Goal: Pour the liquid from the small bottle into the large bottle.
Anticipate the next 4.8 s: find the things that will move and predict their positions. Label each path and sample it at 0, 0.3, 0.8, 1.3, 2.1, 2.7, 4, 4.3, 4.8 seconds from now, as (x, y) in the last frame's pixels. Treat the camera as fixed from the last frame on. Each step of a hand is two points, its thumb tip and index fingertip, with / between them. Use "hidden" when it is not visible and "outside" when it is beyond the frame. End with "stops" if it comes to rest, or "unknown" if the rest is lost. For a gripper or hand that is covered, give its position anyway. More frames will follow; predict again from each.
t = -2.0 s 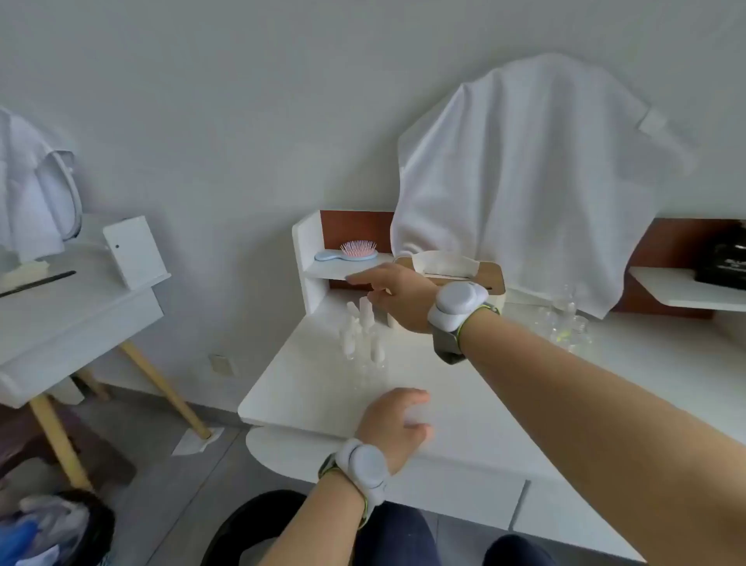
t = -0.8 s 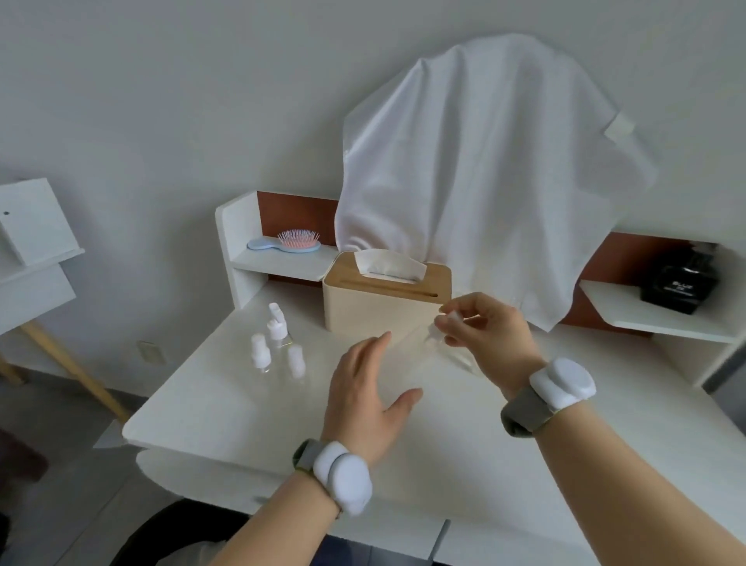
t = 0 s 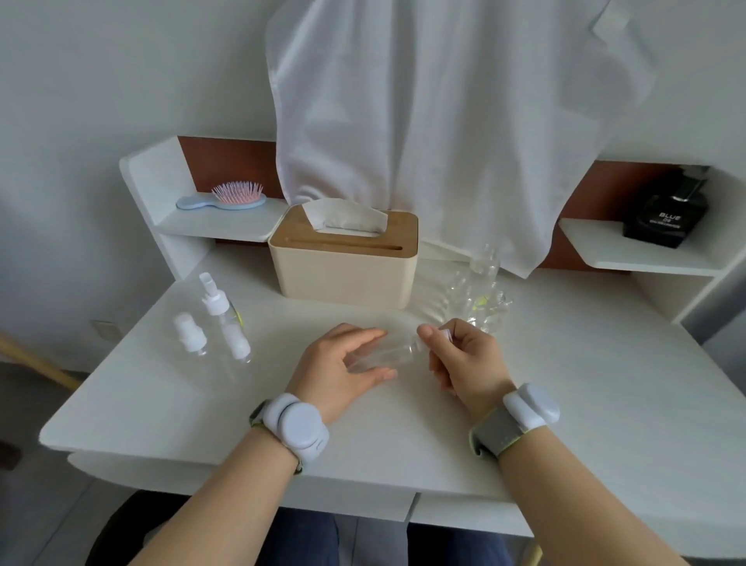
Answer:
white spray cap with tube: (439, 336) (439, 341) (428, 347) (427, 341) (427, 343) (427, 344) (437, 341) (430, 344) (441, 340)
right hand: (420, 323)/(437, 349) (422, 335)/(427, 348) (420, 325)/(430, 349) (429, 316)/(432, 347) (424, 326)/(429, 346) (424, 323)/(431, 348) (423, 335)/(425, 338) stops

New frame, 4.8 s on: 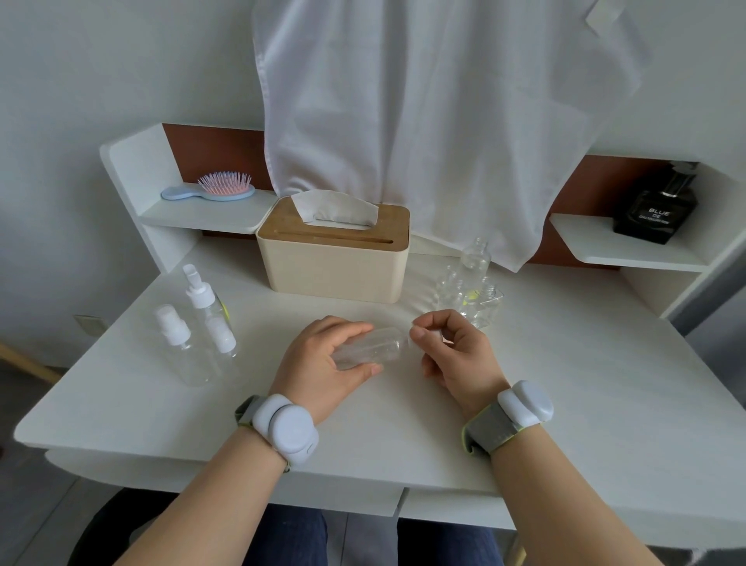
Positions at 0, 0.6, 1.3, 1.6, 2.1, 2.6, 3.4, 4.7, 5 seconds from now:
clear small bottle: (371, 348) (373, 348) (371, 347) (371, 347) (368, 340) (343, 315) (269, 314) (48, 475) outside
white spray cap with tube: (431, 336) (418, 340) (419, 338) (420, 339) (439, 325) (465, 321) (382, 328) (387, 332) (387, 332)
left hand: (378, 365)/(372, 325) (378, 366)/(374, 326) (379, 365)/(372, 326) (378, 366)/(372, 325) (373, 357)/(363, 317) (352, 331)/(335, 285) (286, 342)/(259, 293) (79, 504)/(38, 436) outside
right hand: (412, 330)/(417, 330) (415, 318)/(419, 343) (419, 311)/(416, 339) (411, 324)/(414, 335) (426, 329)/(426, 314) (465, 318)/(458, 306) (370, 331)/(367, 317) (207, 438)/(185, 443) (103, 497)/(75, 506)

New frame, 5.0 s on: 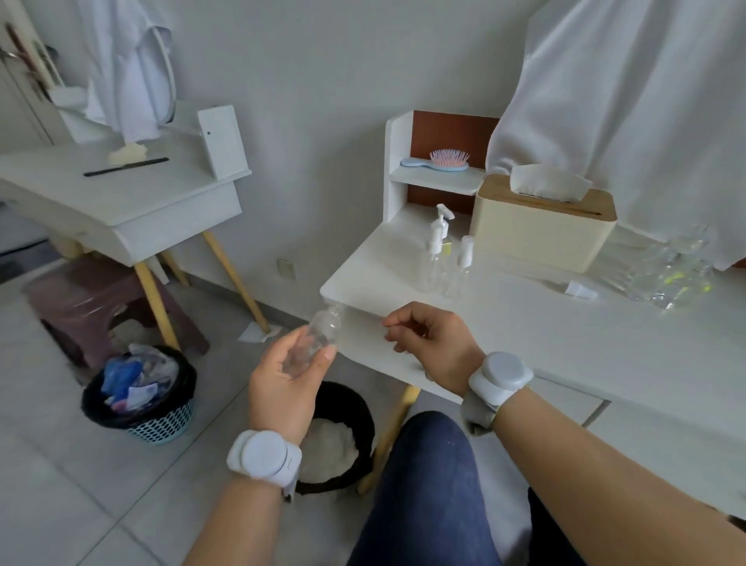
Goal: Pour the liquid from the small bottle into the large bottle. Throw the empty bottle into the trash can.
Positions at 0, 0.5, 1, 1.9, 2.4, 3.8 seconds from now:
clear small bottle: (312, 340) (285, 406) hidden hidden hidden hidden
clear small bottle: (431, 271) (431, 271) (431, 271) (431, 271) (431, 271) (516, 255)
white spray cap with tube: (435, 239) (435, 239) (435, 239) (435, 239) (435, 239) (532, 226)
left hand: (331, 349)/(314, 327) (287, 421)/(281, 433) (293, 403)/(280, 398) (356, 287)/(348, 263) (426, 277)/(413, 242) (537, 265)/(524, 241)
right hand: (395, 330)/(386, 326) (355, 305)/(345, 299) (353, 303)/(346, 301) (403, 258)/(390, 252) (486, 223)/(474, 214) (567, 221)/(555, 218)

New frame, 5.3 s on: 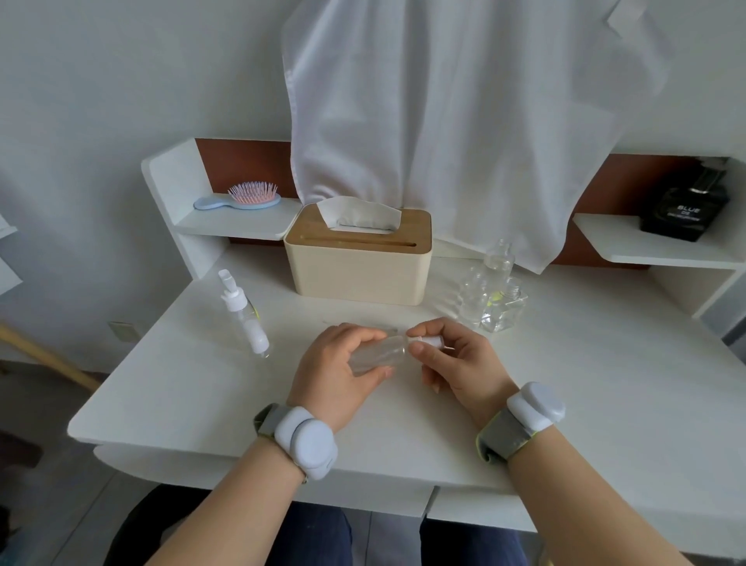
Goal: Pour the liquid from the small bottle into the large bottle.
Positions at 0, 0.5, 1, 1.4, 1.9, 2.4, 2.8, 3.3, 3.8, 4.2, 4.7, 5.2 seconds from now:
clear small bottle: (378, 354) (382, 353) (379, 351) (379, 351) (378, 352) (382, 352) (380, 352) (383, 352) (381, 351) (386, 351) (363, 373) (317, 407)
white spray cap with tube: (424, 343) (420, 346) (425, 342) (418, 342) (424, 341) (421, 344) (429, 341) (431, 342) (431, 340) (440, 343) (473, 351) (458, 360)
left hand: (389, 367)/(383, 334) (391, 367)/(385, 333) (386, 365)/(380, 332) (388, 362)/(380, 332) (385, 362)/(378, 332) (389, 365)/(382, 333) (387, 364)/(380, 333) (388, 364)/(382, 333) (386, 362)/(380, 332) (388, 365)/(382, 334) (371, 388)/(360, 352) (333, 421)/(314, 384)
right hand: (411, 345)/(413, 341) (419, 326)/(423, 350) (415, 345)/(418, 334) (423, 320)/(426, 348) (414, 342)/(418, 337) (419, 323)/(428, 353) (416, 337)/(419, 339) (440, 312)/(427, 332) (415, 343)/(419, 336) (423, 353)/(421, 333) (456, 360)/(454, 340) (444, 367)/(447, 352)

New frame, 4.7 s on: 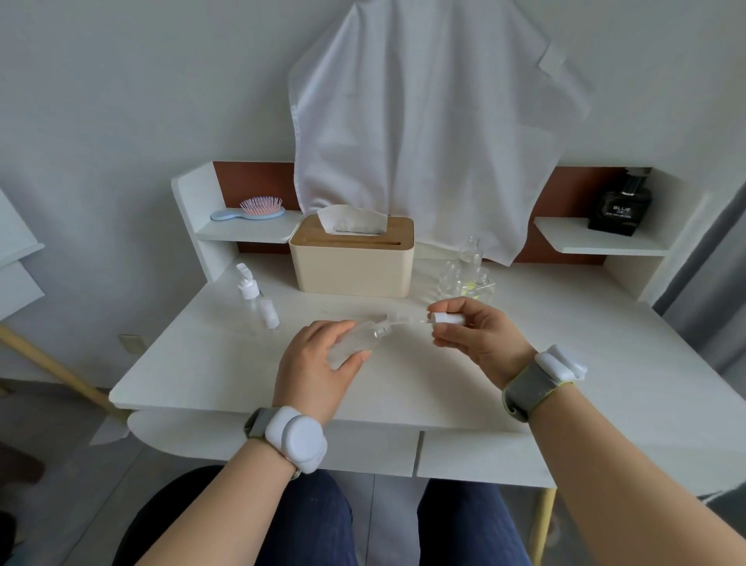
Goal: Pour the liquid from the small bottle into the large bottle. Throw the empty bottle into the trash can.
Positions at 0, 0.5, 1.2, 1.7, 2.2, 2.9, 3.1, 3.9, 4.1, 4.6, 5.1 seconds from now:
clear small bottle: (358, 340) (321, 361) (271, 384) (264, 391) (213, 404) (107, 498) (107, 518) hidden hidden hidden hidden
white spray cap with tube: (446, 320) (436, 327) (387, 327) (396, 322) stops
left hand: (365, 352)/(355, 323) (334, 373)/(319, 344) (286, 395)/(268, 364) (280, 400)/(262, 368) (236, 410)/(213, 381) (128, 505)/(106, 485) (126, 527)/(113, 515) (115, 506)/(84, 483) (109, 474)/(83, 449) (168, 405)/(155, 372) (241, 375)/(232, 346)
right hand: (434, 329)/(432, 313) (424, 336)/(427, 323) (372, 332)/(374, 320) (385, 331)/(387, 313) (317, 347)/(307, 335) (208, 381)/(196, 381) (195, 376)/(181, 378) (198, 377)/(187, 378) (194, 379)/(182, 380) (208, 343)/(195, 342) (260, 310)/(257, 293)

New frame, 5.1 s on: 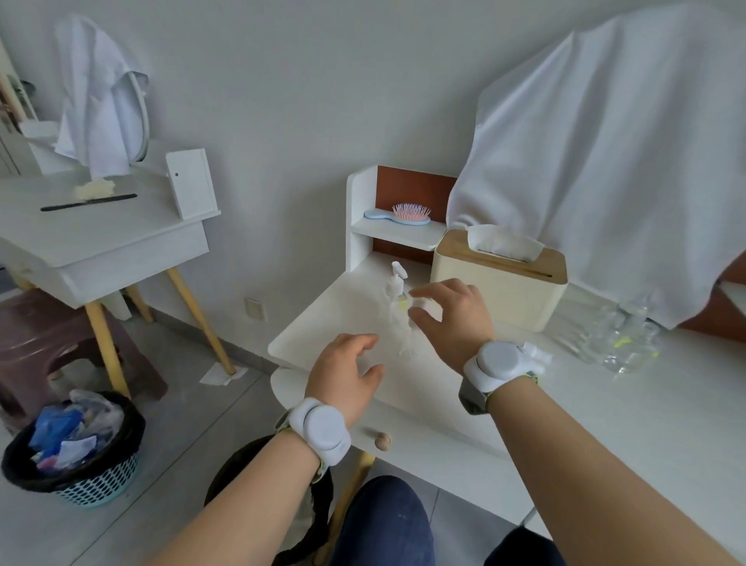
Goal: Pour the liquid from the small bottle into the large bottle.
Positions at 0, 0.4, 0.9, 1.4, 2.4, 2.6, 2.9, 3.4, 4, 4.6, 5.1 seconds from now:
clear small bottle: (407, 338) (429, 336) (494, 360) (505, 370) stops
white spray cap with tube: (417, 310) (445, 311) (527, 340) (544, 368) (548, 368) (543, 371) (552, 372) (543, 372) stops
left hand: (380, 363)/(377, 334) (423, 359)/(408, 323) (508, 377)/(491, 343) (520, 386)/(518, 357) (522, 383)/(526, 356) (518, 385)/(518, 356) stops
right hand: (413, 308)/(410, 292) (429, 315)/(442, 314) (510, 335)/(522, 344) (542, 347)/(546, 373) (558, 345)/(550, 358) (552, 350)/(553, 376) (536, 368)/(543, 365) (550, 349)/(548, 380) (559, 346)/(546, 366) (546, 355)/(543, 358) (545, 352)/(542, 376)

